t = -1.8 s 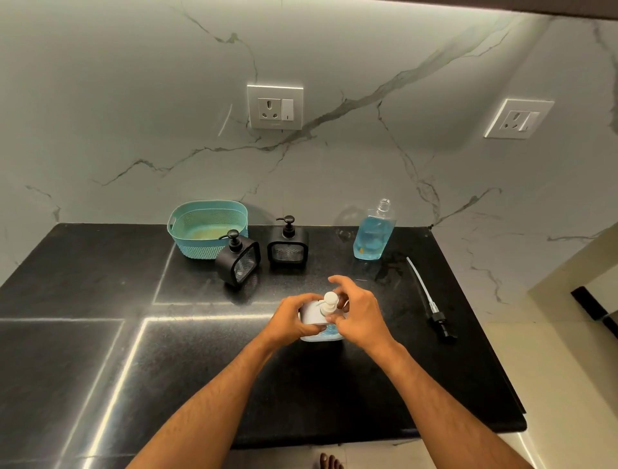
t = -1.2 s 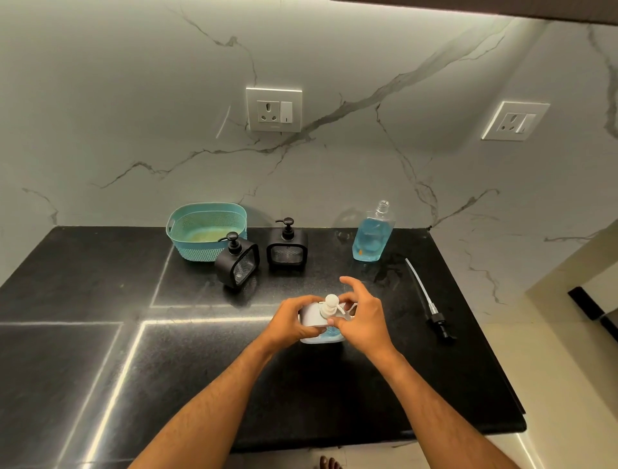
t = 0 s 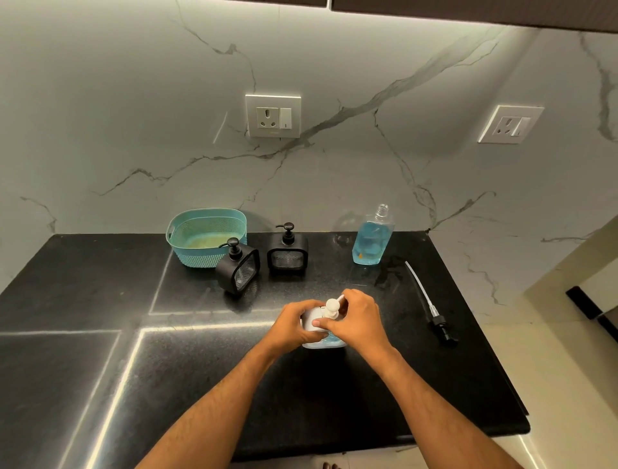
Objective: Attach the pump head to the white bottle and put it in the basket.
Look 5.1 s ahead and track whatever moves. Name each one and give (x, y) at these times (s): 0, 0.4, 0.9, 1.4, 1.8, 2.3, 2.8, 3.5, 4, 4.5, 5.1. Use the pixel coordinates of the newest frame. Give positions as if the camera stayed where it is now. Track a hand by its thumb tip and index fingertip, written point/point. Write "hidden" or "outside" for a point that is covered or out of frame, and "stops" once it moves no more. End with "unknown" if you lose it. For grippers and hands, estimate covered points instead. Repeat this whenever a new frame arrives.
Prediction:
white soap dispenser bottle: (323, 328) (323, 328) (324, 328) (329, 327) (315, 306) (242, 230) (189, 201) (192, 226) (188, 231) stops
white pump head: (331, 308) (332, 308) (332, 308) (332, 309) (319, 289) (253, 203) (191, 179) (192, 208) (187, 215) stops
left hand: (328, 334)/(328, 308) (326, 335)/(328, 307) (326, 335)/(328, 307) (326, 337)/(322, 310) (313, 316)/(307, 291) (247, 240)/(218, 211) (208, 220)/(171, 190) (193, 245)/(193, 210) (196, 247)/(189, 218) (201, 244)/(185, 214) (198, 243)/(183, 214)
right hand: (313, 324)/(337, 311) (324, 327)/(334, 310) (323, 325)/(329, 308) (339, 338)/(339, 299) (326, 317)/(323, 286) (250, 238)/(259, 218) (173, 208)/(200, 200) (191, 237)/(202, 228) (187, 243)/(199, 232) (184, 242)/(199, 223) (190, 244)/(198, 230)

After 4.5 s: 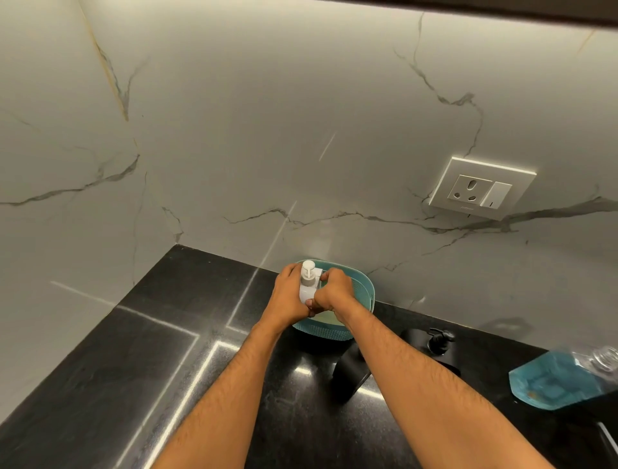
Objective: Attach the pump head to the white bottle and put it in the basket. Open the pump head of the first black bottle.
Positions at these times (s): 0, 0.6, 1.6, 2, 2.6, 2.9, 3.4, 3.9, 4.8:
black soap dispenser bottle: (432, 353) (432, 353) (432, 353) (432, 353) (431, 357) (442, 363) (490, 438) outside outside
black pump head with short tube: (440, 341) (440, 341) (440, 341) (440, 341) (436, 338) (448, 343) (515, 417) outside outside
left hand: (321, 312)/(310, 268) (319, 312)/(309, 268) (421, 344)/(397, 276) (448, 366)/(429, 303) (426, 363)/(424, 330) (440, 373)/(435, 336) (504, 455)/(490, 407) outside/(512, 455) outside
right hand: (303, 304)/(321, 280) (309, 308)/(318, 289) (449, 328)/(468, 294) (461, 371)/(478, 333) (446, 376)/(448, 342) (456, 384)/(459, 350) (503, 453)/(523, 407) outside/(540, 444) outside

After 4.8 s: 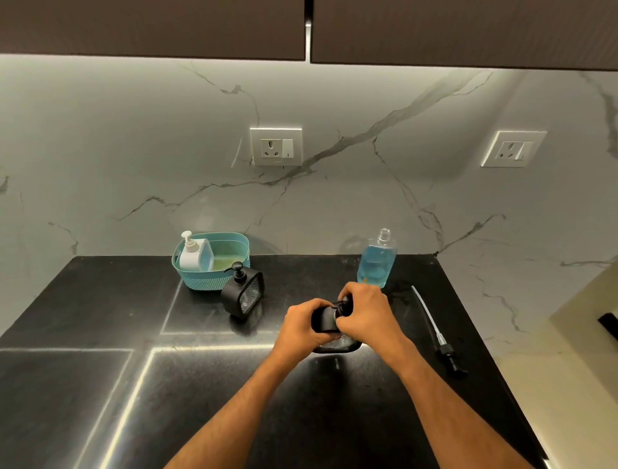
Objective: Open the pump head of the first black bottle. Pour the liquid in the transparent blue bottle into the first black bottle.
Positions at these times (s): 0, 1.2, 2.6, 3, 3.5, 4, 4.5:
black soap dispenser bottle: (334, 330) (330, 323) (316, 332) (306, 333) (306, 334) (305, 339) (304, 321)
black pump head with short tube: (345, 306) (368, 290) (357, 355) (360, 356) (360, 358) (362, 370) (362, 370)
left hand: (342, 335)/(334, 310) (328, 331)/(322, 304) (328, 345)/(307, 336) (320, 342)/(298, 338) (328, 343)/(296, 325) (323, 355)/(294, 326) (321, 339)/(300, 312)
right hand: (339, 321)/(341, 299) (359, 300)/(362, 283) (354, 365)/(360, 362) (357, 367)/(363, 360) (352, 370)/(362, 357) (362, 325)/(377, 313) (376, 281)/(400, 261)

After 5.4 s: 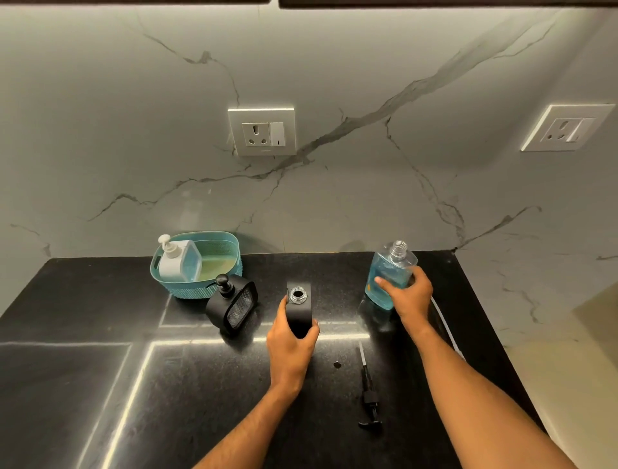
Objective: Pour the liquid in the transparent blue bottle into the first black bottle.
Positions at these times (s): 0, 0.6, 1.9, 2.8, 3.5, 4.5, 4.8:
black soap dispenser bottle: (299, 308) (299, 322) (305, 353) stops
transparent bottle of blue liquid: (390, 277) (374, 304) (380, 341) (382, 339) (377, 335) stops
left hand: (317, 323)/(289, 297) (318, 340)/(285, 305) (323, 383)/(297, 336) stops
right hand: (377, 282)/(397, 271) (361, 316)/(381, 290) (368, 355)/(374, 319) (369, 352)/(376, 315) (366, 348)/(370, 311) stops

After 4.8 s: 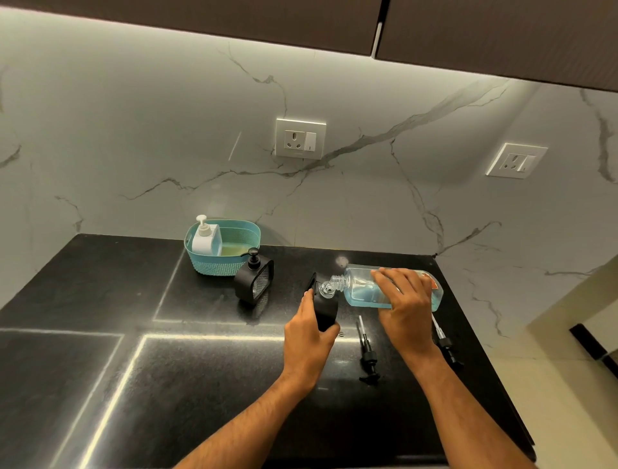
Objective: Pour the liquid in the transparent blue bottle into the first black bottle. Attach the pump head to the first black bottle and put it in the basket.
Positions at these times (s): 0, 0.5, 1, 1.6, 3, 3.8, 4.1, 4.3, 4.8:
black soap dispenser bottle: (324, 303) (326, 303) (328, 300) (331, 300) (328, 300) (327, 301) (328, 303) (329, 309) (333, 327)
transparent bottle of blue liquid: (385, 288) (387, 289) (374, 291) (394, 281) (379, 253) stops
left hand: (337, 325)/(319, 289) (339, 325)/(319, 288) (341, 321)/(323, 286) (329, 318)/(323, 295) (318, 308)/(320, 292) (326, 311)/(321, 290) (326, 315)/(321, 294) (328, 322)/(324, 299) (329, 341)/(327, 317)
right hand: (373, 303)/(381, 272) (376, 303)/(382, 272) (372, 308)/(380, 278) (381, 288)/(400, 268) (376, 258)/(385, 242) (377, 262)/(388, 239) (387, 270)/(402, 254) (376, 300)/(383, 296) (362, 362)/(376, 353)

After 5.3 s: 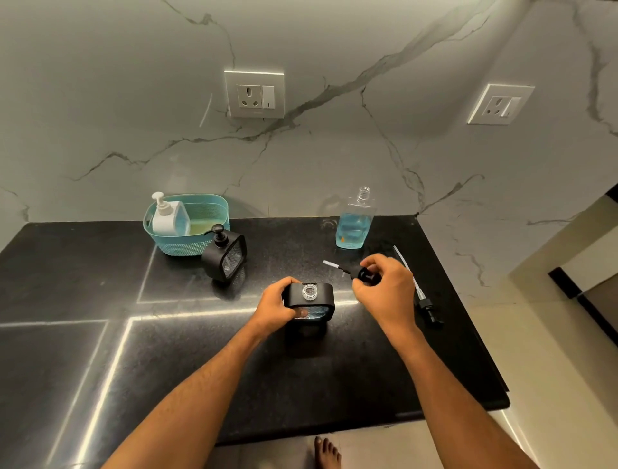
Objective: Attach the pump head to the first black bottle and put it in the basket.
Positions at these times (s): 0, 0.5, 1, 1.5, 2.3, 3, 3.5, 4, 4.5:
black pump head with short tube: (365, 276) (336, 275) (310, 283) stops
right hand: (355, 282)/(360, 268) (329, 286)/(329, 268) (309, 297)/(309, 281) (294, 302)/(314, 280) (305, 300)/(321, 256) (295, 293)/(310, 263) (295, 293)/(321, 290) (297, 295)/(317, 292) (323, 314)/(317, 288)

